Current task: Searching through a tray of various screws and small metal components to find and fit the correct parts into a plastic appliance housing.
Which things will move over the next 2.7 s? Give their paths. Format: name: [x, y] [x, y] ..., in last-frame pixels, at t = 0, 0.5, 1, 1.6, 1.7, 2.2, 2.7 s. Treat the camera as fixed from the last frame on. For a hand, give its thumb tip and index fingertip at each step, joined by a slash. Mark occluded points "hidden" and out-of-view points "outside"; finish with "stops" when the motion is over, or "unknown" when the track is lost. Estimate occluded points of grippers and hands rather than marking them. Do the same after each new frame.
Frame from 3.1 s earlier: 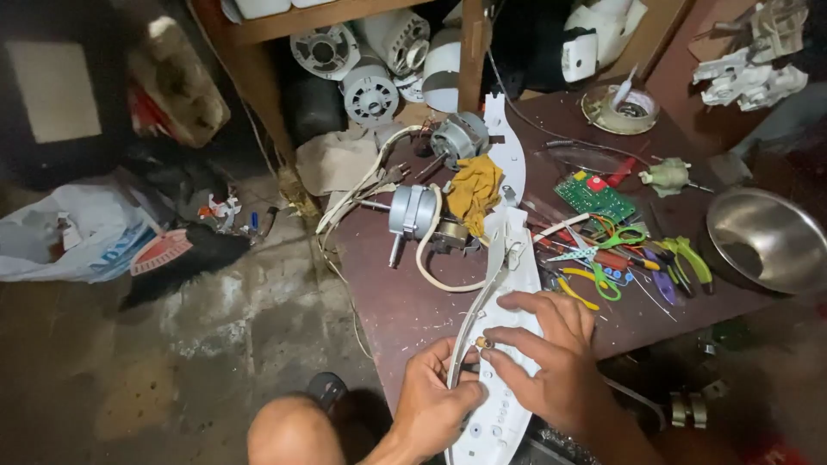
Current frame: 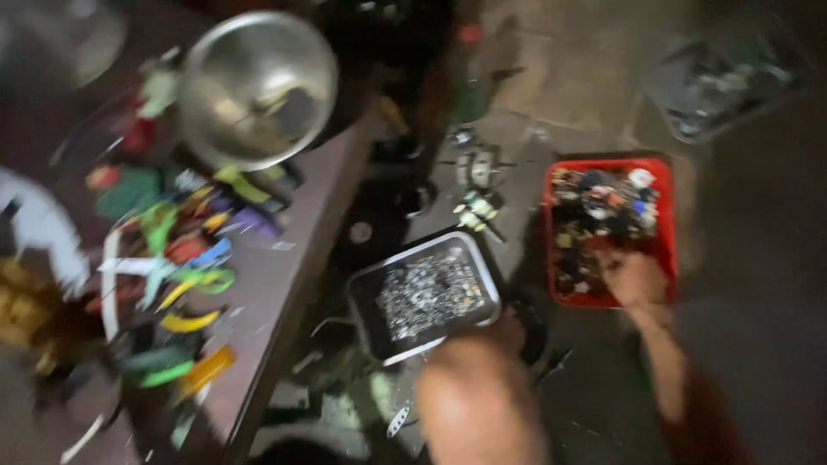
right hand: [601, 269]/[606, 259] [440, 278]/[456, 289] [387, 300]/[379, 301] [396, 321]/[389, 314] [384, 333]/[379, 325] [386, 341]/[366, 328] [388, 335]/[385, 330]

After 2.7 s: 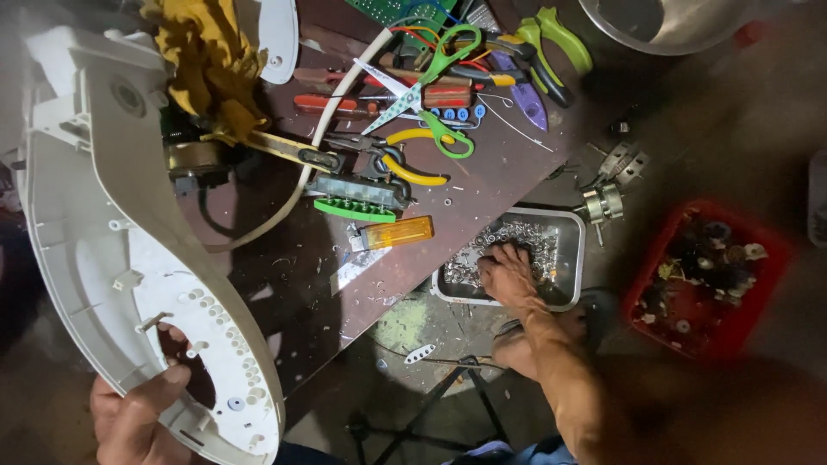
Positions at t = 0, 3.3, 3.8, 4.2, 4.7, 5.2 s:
white plastic appliance housing: [136, 256] hidden hidden hidden [160, 287] [291, 314]
right hand: [487, 275]/[480, 269] [556, 268]/[557, 270] [548, 273]/[546, 278] [546, 262]/[549, 256] [603, 211]/[599, 201] [342, 419]/[344, 392]

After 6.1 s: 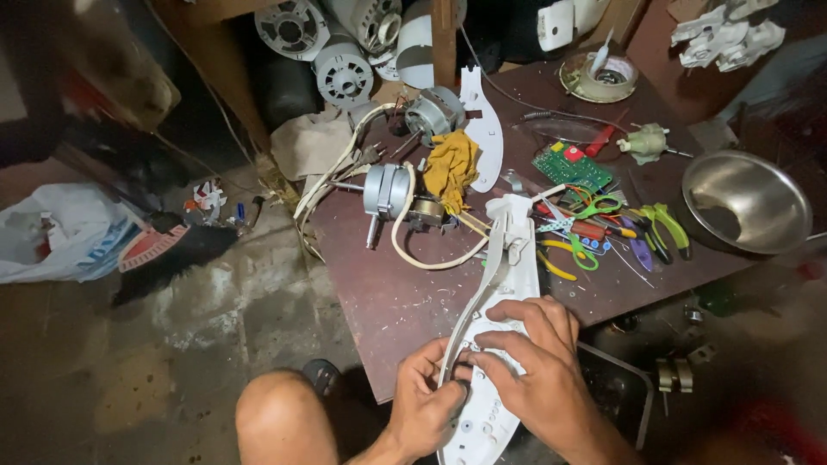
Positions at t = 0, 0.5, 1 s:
white plastic appliance housing: [498, 316] [499, 303] [472, 323]
left hand: [462, 386]/[476, 355] [463, 384]/[476, 355] [451, 358]/[457, 357]
right hand: [468, 353]/[476, 344] [474, 349]/[477, 342] [567, 332]/[568, 322]

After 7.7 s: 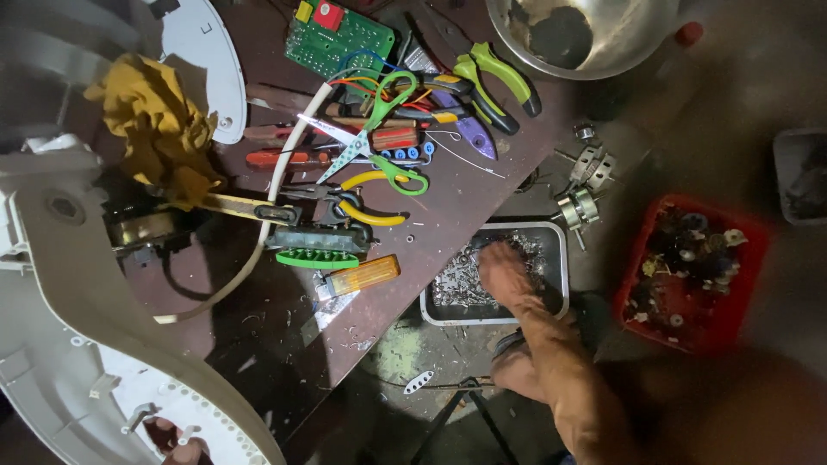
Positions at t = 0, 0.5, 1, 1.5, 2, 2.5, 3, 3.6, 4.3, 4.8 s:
white plastic appliance housing: hidden hidden [127, 335] [199, 340] [230, 394] [174, 455] [184, 447] [202, 401] [96, 431] [81, 445]
switch assembly with green buttons: [319, 245] [319, 245] [319, 245] [319, 245] [319, 245] [319, 245] [319, 245] [319, 245] [303, 262] [293, 267]
right hand: [484, 269]/[479, 252] [475, 285]/[465, 271] [473, 279]/[468, 270] [470, 293]/[469, 297] outside outside outside [383, 374]/[383, 346] [304, 304]/[311, 275] [293, 321]/[278, 273]

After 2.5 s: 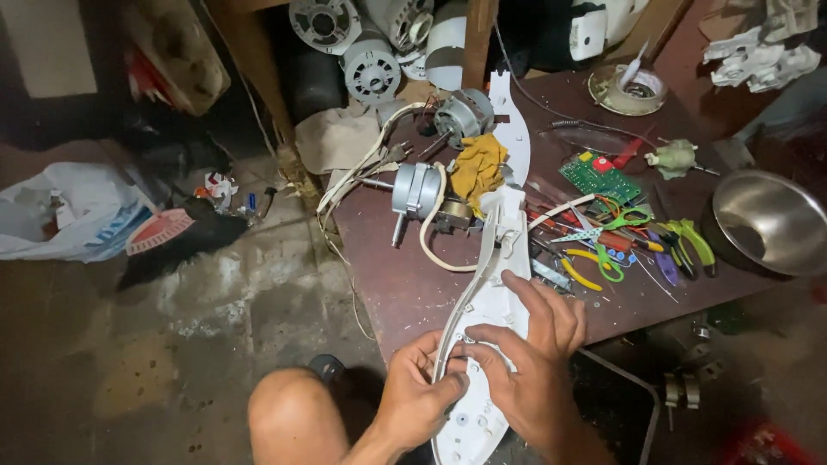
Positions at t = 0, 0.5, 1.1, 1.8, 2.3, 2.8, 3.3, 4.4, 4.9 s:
white plastic appliance housing: [488, 316] [496, 315] [466, 311] [430, 287] [434, 287] [441, 279] [445, 279] stops
switch assembly with green buttons: [550, 276] [550, 276] [550, 276] [532, 277] [538, 274] [450, 348] [445, 347] [446, 352] [449, 354]
left hand: [466, 377]/[470, 354] [472, 379]/[476, 358] [454, 369]/[448, 342] [386, 322]/[416, 307] [394, 328]/[422, 309] [403, 343]/[434, 316] [409, 359]/[436, 326] stops
right hand: [464, 347]/[467, 343] [474, 347]/[475, 339] [661, 322]/[677, 305] [542, 295]/[556, 282] [548, 296]/[555, 267] [453, 379]/[475, 362] [439, 382]/[465, 369] [439, 385]/[465, 373] [446, 382]/[467, 374]

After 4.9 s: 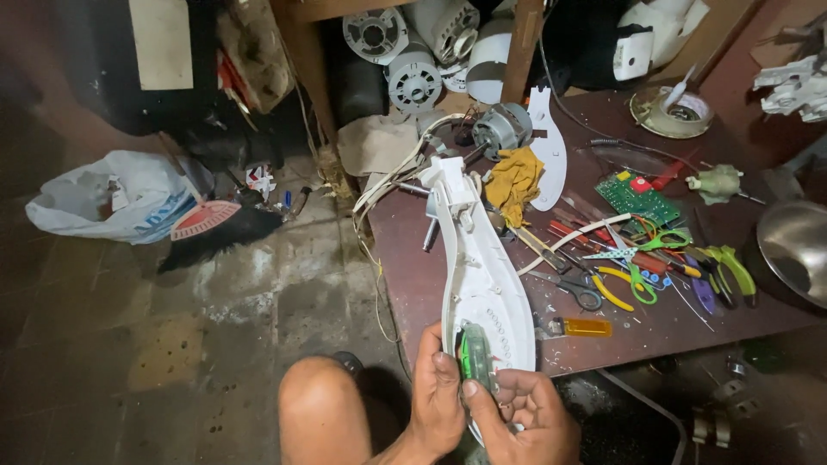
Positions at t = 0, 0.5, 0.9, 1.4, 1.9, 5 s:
white plastic appliance housing: [482, 288] [484, 288] [486, 288] [477, 306] [474, 305] hidden
switch assembly with green buttons: [474, 359] [476, 359] [482, 365] [554, 375] [590, 368] [491, 297]
left hand: [440, 361]/[467, 331] [440, 362]/[469, 334] [448, 373]/[466, 332] [443, 333]/[474, 337] [473, 349]/[473, 343] unknown
right hand: [472, 384]/[492, 379] [472, 387]/[488, 374] [484, 389]/[500, 377] [551, 407]/[561, 398] [601, 396]/[609, 383] [557, 407]/[557, 400]

